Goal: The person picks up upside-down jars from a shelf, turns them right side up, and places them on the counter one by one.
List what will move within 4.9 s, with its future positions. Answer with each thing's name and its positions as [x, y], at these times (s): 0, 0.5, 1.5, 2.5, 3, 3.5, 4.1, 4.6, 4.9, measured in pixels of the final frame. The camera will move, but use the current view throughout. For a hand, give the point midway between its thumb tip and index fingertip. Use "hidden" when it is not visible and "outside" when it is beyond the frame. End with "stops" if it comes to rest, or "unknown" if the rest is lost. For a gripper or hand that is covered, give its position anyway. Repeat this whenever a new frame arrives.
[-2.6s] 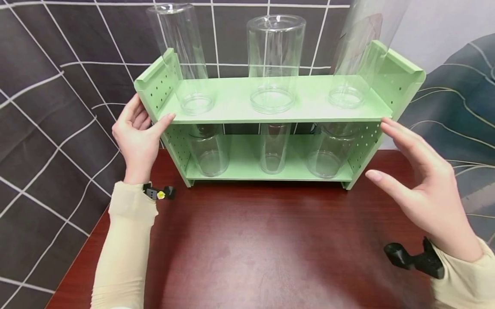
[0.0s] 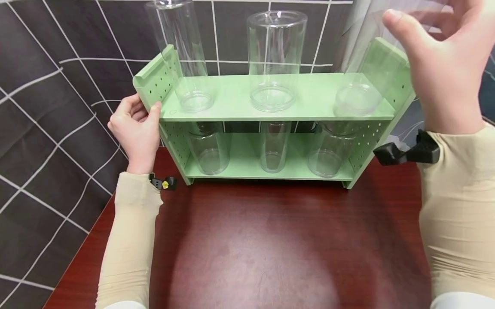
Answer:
slim clear plastic jar with lid: [381, 47] [390, 73] [343, 159] [305, 186] [295, 186] [289, 187] [286, 187] [262, 185] [239, 189]
left hand: [154, 96] [155, 96] [154, 97] [170, 129] [248, 184] [275, 201] [264, 198] [240, 184] [231, 180]
right hand: outside [423, 31] [352, 134] [314, 169] [311, 171] [310, 173] [318, 179] [352, 153] [396, 120]

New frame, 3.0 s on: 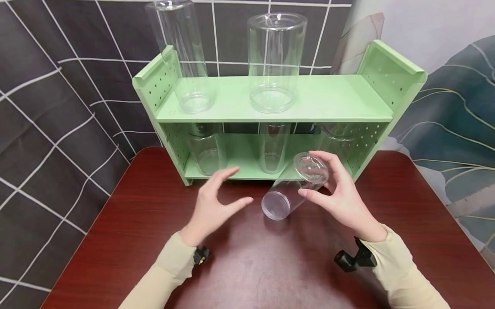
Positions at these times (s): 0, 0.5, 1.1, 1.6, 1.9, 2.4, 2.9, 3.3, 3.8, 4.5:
slim clear plastic jar with lid: [294, 186] [288, 188] [286, 188] [261, 186] [239, 189] [218, 186] [192, 179] [165, 175] [150, 169] [160, 162]
left hand: [247, 184] [274, 202] [263, 198] [239, 184] [231, 181] [214, 176] [187, 170] [156, 163] [140, 157] [150, 147]
right hand: [310, 172] [309, 174] [317, 180] [350, 154] [394, 122] [402, 101] stops

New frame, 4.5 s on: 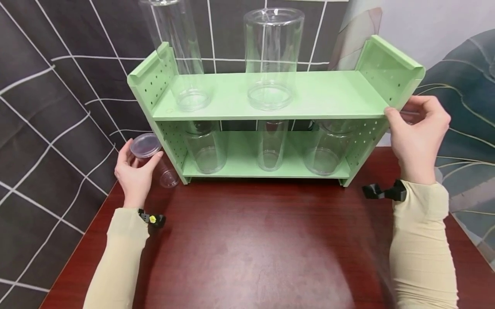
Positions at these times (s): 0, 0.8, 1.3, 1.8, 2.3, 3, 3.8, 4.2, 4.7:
wide clear plastic jar with lid: [272, 58] [272, 58] [272, 58] [272, 58] [272, 58] [272, 58] [270, 57] [264, 54] [255, 75]
left hand: [146, 146] [138, 146] [130, 137] [161, 132] [219, 113] [262, 74] [269, 76] [264, 77] [255, 96]

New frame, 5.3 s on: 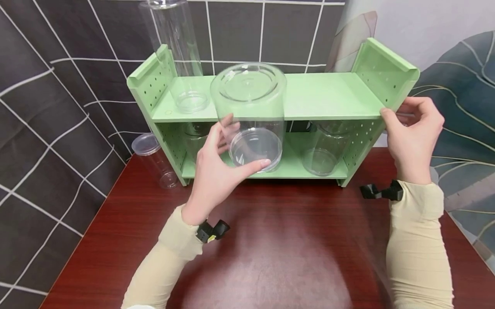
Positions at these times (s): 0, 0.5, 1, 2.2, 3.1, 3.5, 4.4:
wide clear plastic jar with lid: [251, 118] [247, 162] [249, 178] [272, 210] [276, 199] [279, 197] [316, 176]
left hand: [254, 137] [247, 174] [242, 190] [269, 213] [166, 125] [150, 105] [146, 100]
right hand: [397, 102] [396, 102] [395, 102] [277, 207] [284, 204] [286, 201] [321, 182]

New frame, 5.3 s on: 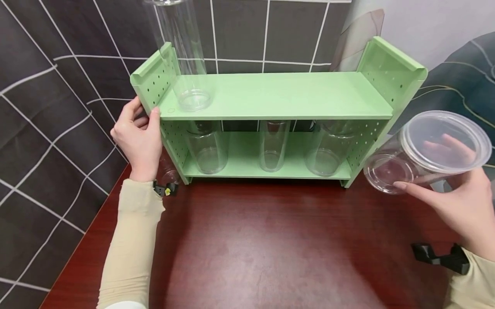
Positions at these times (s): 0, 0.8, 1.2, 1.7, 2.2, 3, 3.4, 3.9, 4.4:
wide clear plastic jar with lid: [422, 154] [403, 154] [387, 158] stops
right hand: [426, 164] [408, 157] [389, 160] [394, 159] [437, 140] [271, 111] [209, 70] [197, 73] [201, 77]

